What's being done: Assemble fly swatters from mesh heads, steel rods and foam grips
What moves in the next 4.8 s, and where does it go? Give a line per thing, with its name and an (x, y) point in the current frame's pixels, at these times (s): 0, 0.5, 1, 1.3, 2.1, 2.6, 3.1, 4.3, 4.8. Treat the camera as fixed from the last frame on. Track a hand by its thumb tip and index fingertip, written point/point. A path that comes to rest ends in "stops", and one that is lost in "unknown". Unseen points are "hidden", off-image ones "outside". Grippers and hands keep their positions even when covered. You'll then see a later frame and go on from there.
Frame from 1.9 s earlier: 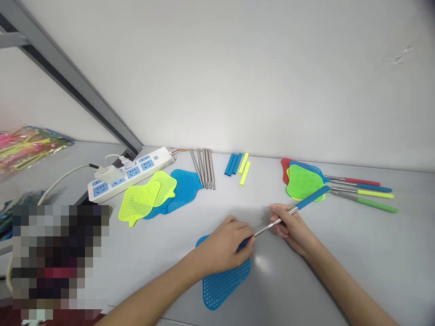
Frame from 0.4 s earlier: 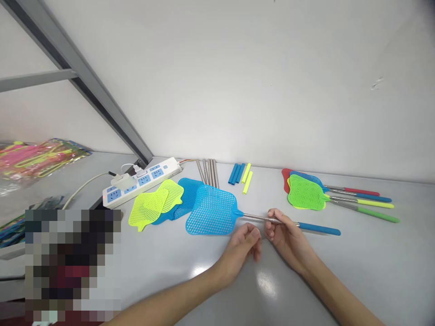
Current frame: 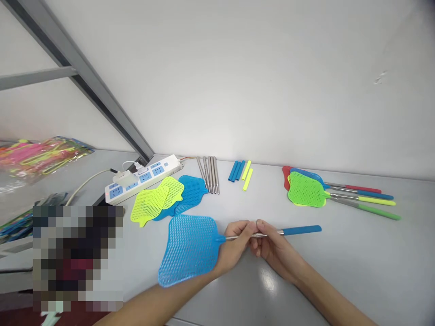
blue telescopic fly swatter: (237, 237) (239, 234) (244, 237) (246, 235) (250, 226) (250, 223) (254, 211) (256, 214) (259, 213)
left hand: (253, 221)/(254, 244) (254, 220)/(252, 248) (260, 224)/(261, 253) (259, 224)/(249, 247) (253, 215)/(242, 236) (250, 215)/(239, 233) (234, 203)/(239, 221) (233, 201)/(232, 215) (231, 198)/(229, 213)
right hand: (262, 222)/(260, 237) (263, 220)/(261, 239) (268, 222)/(268, 238) (272, 222)/(271, 232) (282, 214)/(281, 223) (281, 210)/(279, 220) (283, 207)/(279, 218) (287, 208)/(281, 217) (293, 207)/(286, 214)

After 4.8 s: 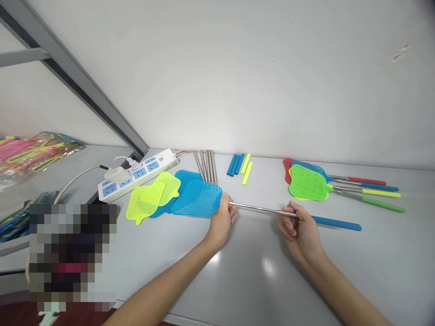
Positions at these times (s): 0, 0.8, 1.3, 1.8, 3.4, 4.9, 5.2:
blue telescopic fly swatter: (258, 208) (260, 206) (258, 206) (262, 208) (231, 219) (236, 210) (237, 211)
left hand: (229, 193)/(227, 209) (221, 186)/(220, 201) (225, 191)/(222, 207) (230, 192)/(234, 210) (253, 211)/(245, 235) (241, 203)/(232, 221) (243, 203)/(237, 223)
right hand: (294, 201)/(287, 209) (298, 199)/(292, 208) (297, 200)/(299, 213) (298, 201)/(299, 214) (265, 213)/(267, 239) (284, 206)/(297, 224) (284, 205)/(295, 224)

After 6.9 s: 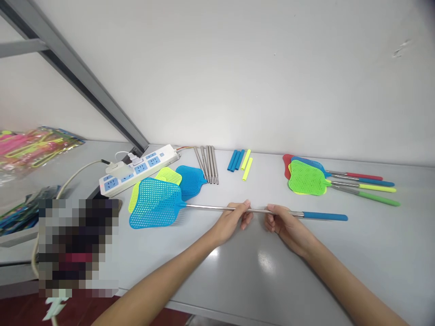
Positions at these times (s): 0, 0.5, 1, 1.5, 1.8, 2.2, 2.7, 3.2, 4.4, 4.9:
blue telescopic fly swatter: (235, 209) (231, 210) (228, 218) (228, 218) (230, 215) (233, 212) (233, 211) (233, 205) (223, 208) (225, 207)
left hand: (248, 199)/(248, 227) (248, 200)/(248, 228) (260, 214)/(253, 232) (257, 211)/(249, 229) (256, 208)/(246, 224) (253, 204)/(242, 218) (252, 203)/(241, 218) (246, 197)/(233, 211) (250, 201)/(240, 218) (245, 197)/(239, 216)
right hand: (269, 206)/(273, 222) (269, 205)/(271, 223) (262, 212)/(267, 230) (263, 214)/(271, 232) (266, 212)/(275, 230) (269, 208)/(281, 225) (270, 207)/(283, 226) (276, 204)/(287, 223) (279, 199)/(286, 218) (278, 199)/(283, 219)

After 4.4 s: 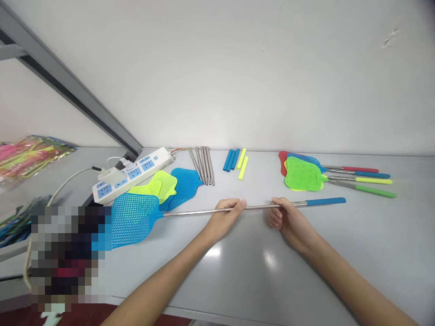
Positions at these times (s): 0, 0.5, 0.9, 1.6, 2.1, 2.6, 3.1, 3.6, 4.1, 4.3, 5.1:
blue telescopic fly swatter: (219, 210) (221, 209) (211, 219) (203, 227) (211, 218) (214, 220) (216, 216) (215, 214) (214, 207) (223, 200) (229, 198)
left hand: (245, 201)/(236, 219) (241, 197)/(235, 217) (251, 207)/(243, 227) (255, 211)/(250, 236) (252, 209)/(245, 228) (254, 210)/(245, 225) (253, 207)/(241, 220) (251, 205)/(239, 219) (242, 198)/(241, 218) (236, 194)/(240, 214) (235, 191)/(237, 210)
right hand: (275, 198)/(283, 216) (274, 197)/(279, 217) (266, 205)/(271, 227) (261, 210)/(266, 234) (260, 211)/(266, 233) (261, 210)/(273, 228) (267, 206)/(282, 223) (268, 206)/(283, 223) (273, 200)/(285, 217) stops

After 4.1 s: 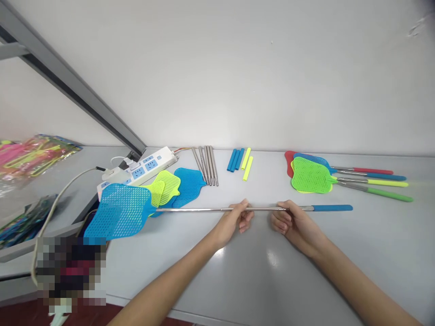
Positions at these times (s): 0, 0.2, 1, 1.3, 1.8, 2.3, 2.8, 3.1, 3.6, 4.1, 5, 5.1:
blue telescopic fly swatter: (218, 209) (228, 202) (234, 200) (239, 196) (239, 200) (241, 207) (232, 213) (230, 217) (219, 216) (217, 217) (208, 221) (209, 220)
left hand: (247, 200)/(246, 220) (241, 196)/(245, 216) (240, 193)/(242, 212) (235, 191)/(237, 207) (244, 197)/(243, 214) (250, 201)/(251, 220) (257, 210)/(260, 228) (261, 216)/(258, 234) (258, 214)/(260, 234) (256, 214)/(252, 231) (258, 216)/(246, 231) (257, 216)/(245, 229)
right hand: (280, 202)/(293, 220) (282, 201)/(294, 219) (282, 200)/(294, 219) (281, 201)/(293, 218) (280, 200)/(290, 219) (277, 203)/(288, 222) (272, 208)/(281, 230) (269, 212)/(275, 237) (268, 212)/(275, 235) (269, 213)/(281, 233) (273, 213)/(288, 232) (274, 212)/(288, 230)

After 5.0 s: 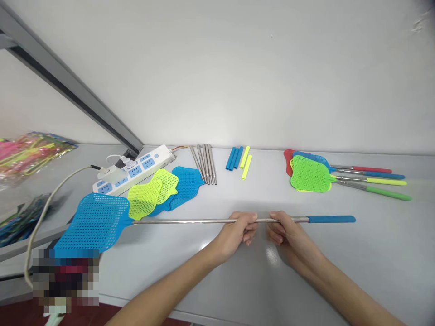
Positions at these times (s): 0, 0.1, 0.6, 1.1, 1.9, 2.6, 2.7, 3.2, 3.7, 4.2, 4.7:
blue telescopic fly swatter: (206, 221) (207, 219) (208, 214) (211, 207) (211, 198) (213, 202) (212, 203) (211, 204) (206, 210) (201, 215) (203, 215)
left hand: (257, 215)/(244, 230) (255, 215)/(243, 229) (250, 210)/(238, 226) (244, 205)/(230, 217) (235, 196)/(222, 209) (236, 197)/(227, 211) (237, 197)/(229, 213) (240, 197)/(234, 215) (244, 200)/(240, 221) (249, 206)/(242, 226) (248, 206)/(243, 227)
right hand: (271, 213)/(286, 231) (272, 211)/(286, 230) (276, 208)/(291, 227) (279, 203)/(295, 222) (285, 198)/(299, 215) (284, 198)/(296, 216) (284, 198)/(296, 216) (282, 198)/(293, 218) (278, 200)/(288, 222) (275, 203)/(282, 226) (274, 203)/(280, 228)

